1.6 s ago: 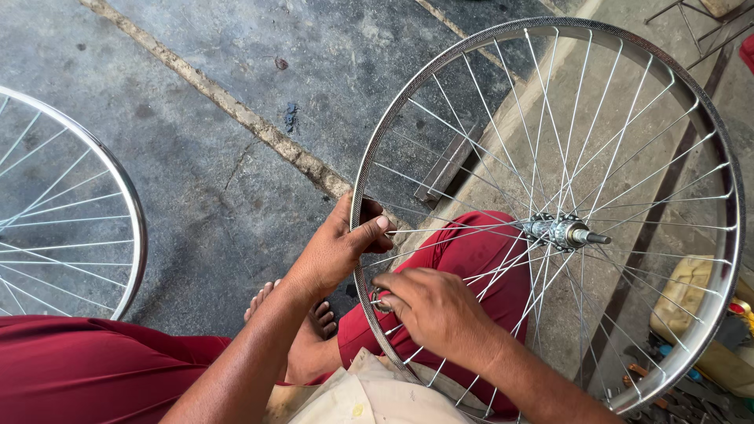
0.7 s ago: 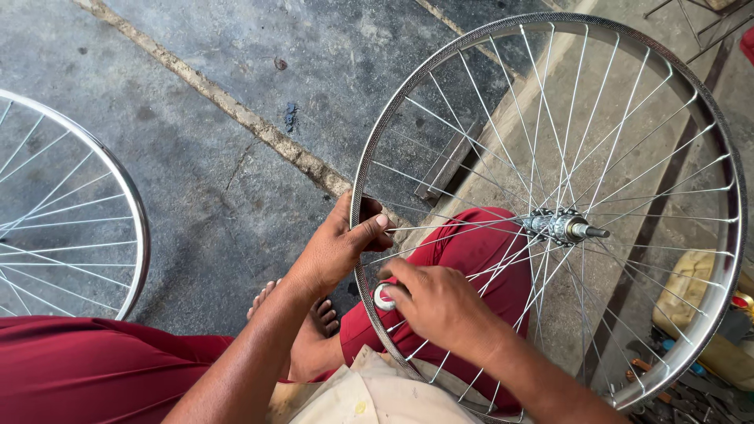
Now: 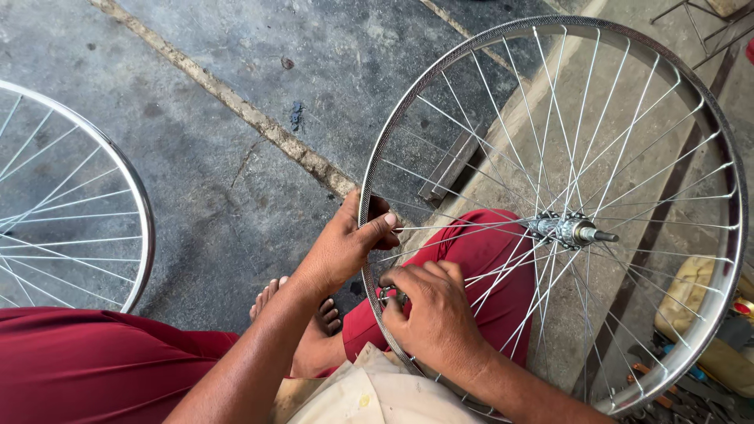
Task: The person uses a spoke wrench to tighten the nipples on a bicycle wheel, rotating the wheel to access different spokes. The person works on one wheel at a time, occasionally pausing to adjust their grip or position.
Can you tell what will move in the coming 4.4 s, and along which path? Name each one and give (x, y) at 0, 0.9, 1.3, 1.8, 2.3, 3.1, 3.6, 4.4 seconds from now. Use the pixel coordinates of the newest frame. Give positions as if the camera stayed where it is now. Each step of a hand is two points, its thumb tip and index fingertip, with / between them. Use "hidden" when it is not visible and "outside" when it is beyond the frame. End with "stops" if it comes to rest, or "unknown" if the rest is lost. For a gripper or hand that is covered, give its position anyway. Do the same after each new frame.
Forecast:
round metal spoke wrench: (390, 296) (387, 294) (385, 293) (394, 290) (390, 288) (387, 289) (390, 291) (413, 284)
left hand: (390, 216)/(385, 209) (382, 208)/(371, 199) (390, 211)/(378, 203) (394, 214)/(382, 204) (394, 213)/(382, 203) (394, 213)/(382, 205) (396, 212)/(384, 205) (378, 207)/(368, 201)
right hand: (391, 299)/(389, 281) (405, 283)/(405, 269) (387, 304)/(385, 282) (392, 296)/(391, 264) (390, 282)/(394, 268) (384, 285)/(394, 277) (389, 297)/(390, 276) (420, 288)/(420, 270)

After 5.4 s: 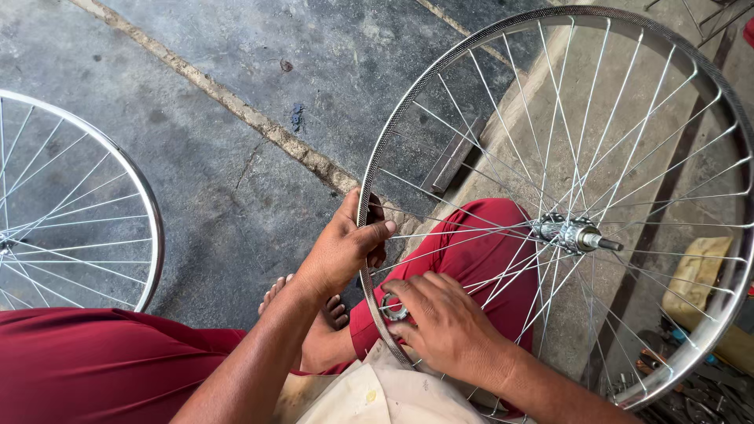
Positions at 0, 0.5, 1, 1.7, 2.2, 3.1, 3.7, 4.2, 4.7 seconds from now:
round metal spoke wrench: (395, 307) (395, 323) (395, 292) (400, 281) (394, 296) (402, 299) (396, 298) (441, 282) (423, 268)
left hand: (394, 225)/(380, 209) (388, 234)/(382, 237) (386, 200)/(375, 213) (371, 189)/(370, 223) (398, 214)/(380, 254) (400, 227)/(380, 257) (399, 229)/(379, 258) (396, 242)/(378, 274) (367, 206)/(368, 211)
right hand: (396, 329)/(393, 288) (401, 339)/(398, 312) (408, 303)/(400, 291) (412, 291)/(409, 272) (405, 310)/(396, 292) (400, 311)/(395, 279) (407, 307)/(400, 285) (451, 280)/(444, 262) (427, 267)/(429, 253)

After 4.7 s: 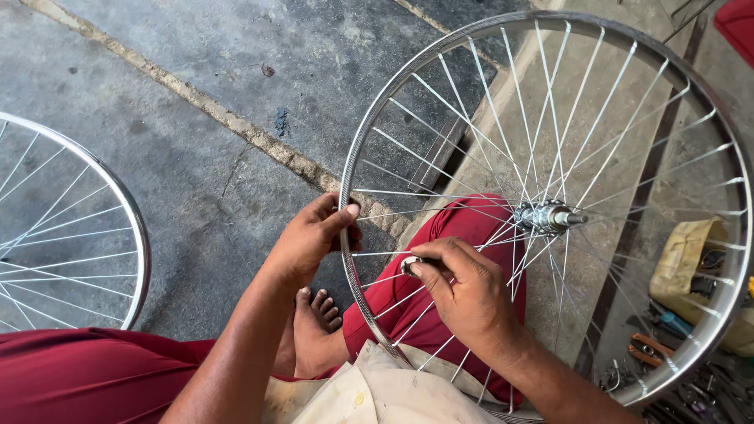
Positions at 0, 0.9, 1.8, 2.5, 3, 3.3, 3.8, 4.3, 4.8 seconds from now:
round metal spoke wrench: (412, 266) (393, 289) (386, 293) (384, 293) (387, 291) (386, 307) (399, 255) (387, 267) (388, 311)
left hand: (355, 207)/(356, 212) (347, 207)/(360, 210) (358, 206)/(367, 207) (363, 207)/(368, 210) (361, 208)/(369, 210) (361, 226)/(365, 235) (345, 199)/(358, 203) (352, 225)/(357, 231) (351, 227)/(355, 230)
right hand: (416, 264)/(418, 251) (395, 306)/(394, 288) (388, 311)/(387, 292) (390, 304)/(385, 280) (387, 296)/(385, 265) (391, 321)/(388, 294) (408, 260)/(408, 242) (396, 277)/(394, 255) (389, 309)/(385, 298)

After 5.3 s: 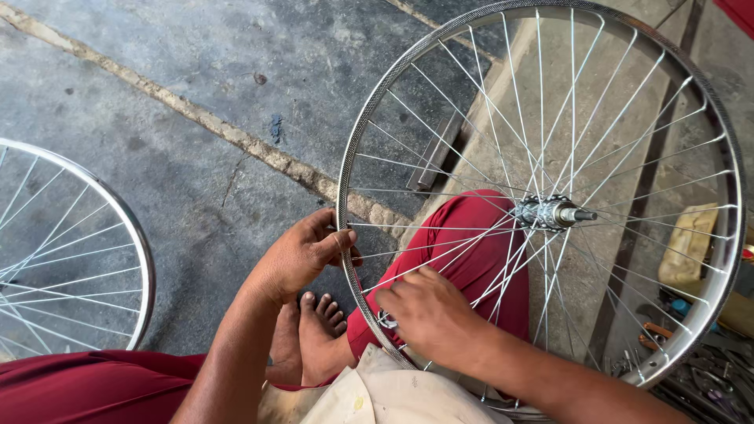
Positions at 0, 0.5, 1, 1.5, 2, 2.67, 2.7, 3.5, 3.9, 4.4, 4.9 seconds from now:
round metal spoke wrench: (388, 318) (388, 317) (389, 319) (401, 303) (412, 270) (415, 272) (413, 271) (388, 292) (391, 296) (389, 295) (400, 307)
left hand: (352, 232)/(354, 232) (350, 232)/(354, 233) (352, 233)/(354, 234) (355, 233)/(355, 235) (361, 276)/(356, 282) (340, 212)/(347, 208) (341, 214)/(347, 210) (359, 236)/(358, 231) (362, 237)/(358, 234) (362, 238)/(360, 232) (362, 258)/(359, 270)
right hand: (396, 320)/(381, 300) (401, 331)/(383, 302) (402, 330)/(385, 304) (413, 319)/(403, 304) (412, 290)/(412, 272) (417, 289)/(414, 268) (418, 286)/(414, 265) (402, 308)/(392, 291) (393, 316)/(387, 277) (394, 300)/(391, 280) (409, 308)/(416, 300)

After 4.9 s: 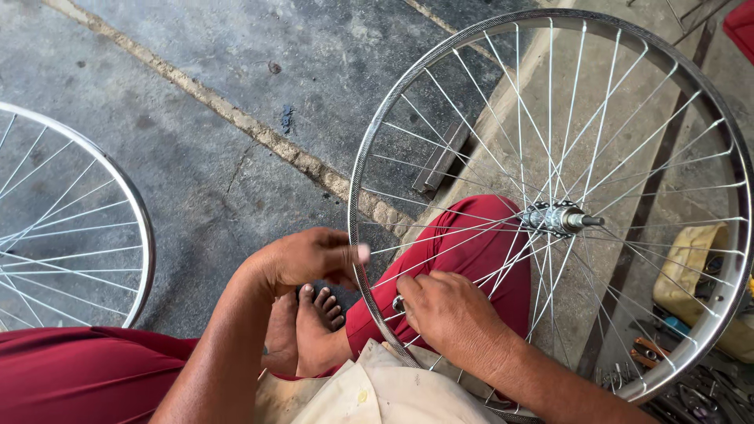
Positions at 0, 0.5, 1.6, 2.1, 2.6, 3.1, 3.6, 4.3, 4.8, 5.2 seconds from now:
chrome spoked bicycle wheel: (549, 218) (549, 219) (559, 221) (573, 231) (559, 221) (557, 221) (551, 217) (552, 218) (545, 215) (541, 215)
round metal spoke wrench: (399, 305) (407, 257) (394, 292) (406, 287) (397, 288) (389, 290) (388, 284) (386, 290) (409, 301) (397, 301)
left hand: (365, 254)/(361, 266) (349, 209)/(355, 205) (401, 167)/(387, 168) (418, 174)/(401, 171) (401, 177)/(384, 167) (397, 179)/(377, 178) (391, 178)/(374, 171) (389, 183)/(376, 186) (370, 182)/(366, 187) (359, 197)/(355, 200)
right hand: (409, 307)/(416, 299) (416, 262)/(419, 248) (398, 309)/(393, 276) (410, 306)/(401, 262) (396, 311)/(390, 266) (394, 290)/(401, 282) (391, 291)/(388, 266) (397, 303)/(391, 275) (417, 308)/(418, 292) (415, 284)/(409, 272)

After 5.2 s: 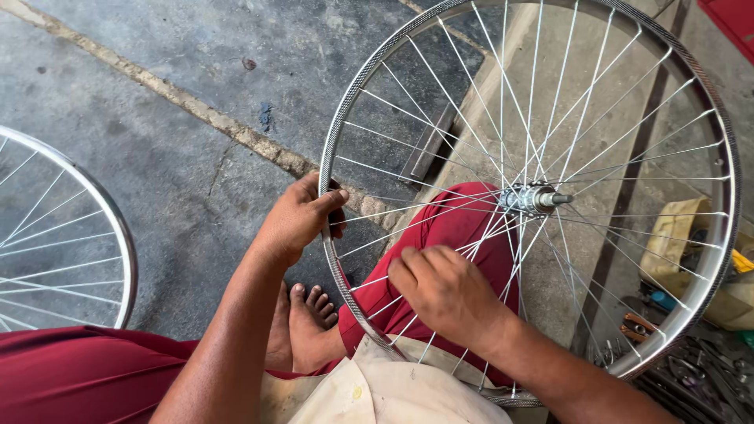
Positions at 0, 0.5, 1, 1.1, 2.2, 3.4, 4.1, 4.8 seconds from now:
chrome spoked bicycle wheel: (527, 199) (533, 201) (536, 201) (537, 202) (533, 200) (547, 216) stops
round metal spoke wrench: (388, 295) (374, 297) (381, 304) (384, 298) (386, 250) (397, 280) stops
left hand: (344, 192)/(341, 195) (356, 201)/(353, 207) (359, 210)/(356, 214) (360, 209)/(358, 212) (329, 176)/(345, 185) (402, 168)/(392, 166) (394, 183)/(382, 183) (394, 184)/(382, 182)
right hand: (406, 276)/(399, 265) (378, 305)/(380, 291) (392, 322)/(374, 282) (384, 303)/(379, 279) (396, 253)/(393, 239) (405, 297)/(394, 260) (405, 302)/(389, 263) (394, 276)/(391, 260)

